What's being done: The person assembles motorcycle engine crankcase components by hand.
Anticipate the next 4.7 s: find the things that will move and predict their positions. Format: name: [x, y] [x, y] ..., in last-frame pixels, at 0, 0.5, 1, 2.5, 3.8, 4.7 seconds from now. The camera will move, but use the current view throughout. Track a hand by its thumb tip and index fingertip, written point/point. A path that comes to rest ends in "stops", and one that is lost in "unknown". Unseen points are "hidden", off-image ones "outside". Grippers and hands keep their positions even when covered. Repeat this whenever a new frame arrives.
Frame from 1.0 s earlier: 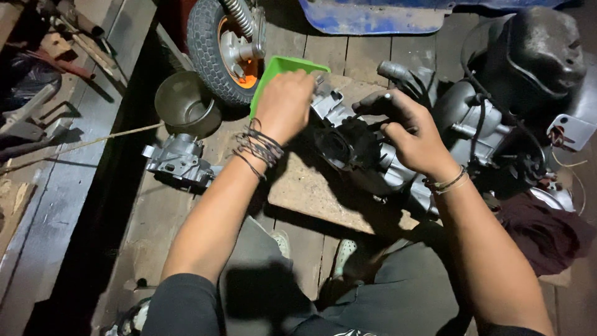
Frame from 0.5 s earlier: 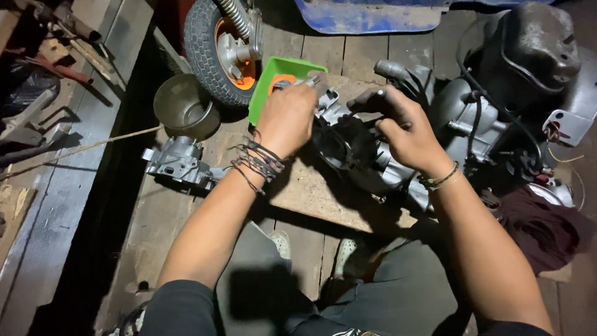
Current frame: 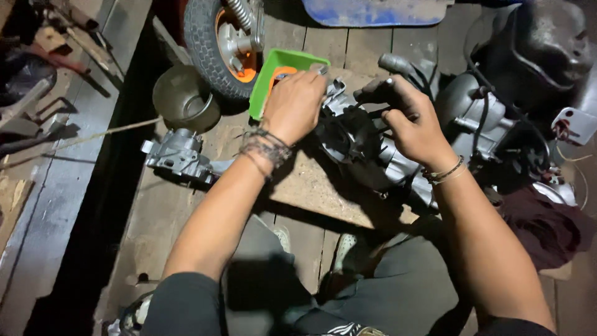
right hand: [380, 112]/[366, 88] [375, 110]/[359, 88] [376, 110]/[360, 86] [378, 109]/[364, 87] [387, 111]/[375, 80] [374, 105]/[360, 84]

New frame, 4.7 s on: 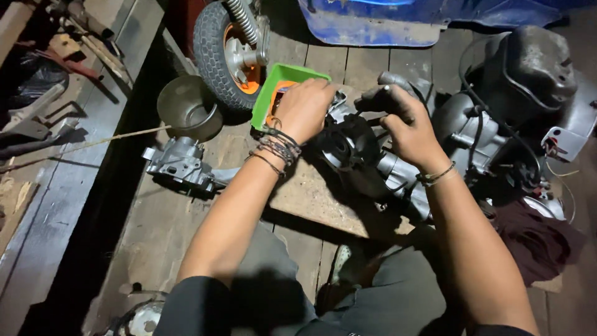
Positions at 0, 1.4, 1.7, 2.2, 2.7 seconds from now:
thin metal scraper blade: hidden hidden [328, 69] [347, 77] [361, 80]
left hand: [325, 103]/[331, 97] [306, 100]/[319, 102] [319, 71]/[321, 74] [338, 88]/[337, 75] [353, 91]/[351, 90]
right hand: [382, 120]/[369, 99] [377, 125]/[352, 108] [381, 123]/[358, 103] [367, 116]/[361, 94] [366, 109]/[359, 99]

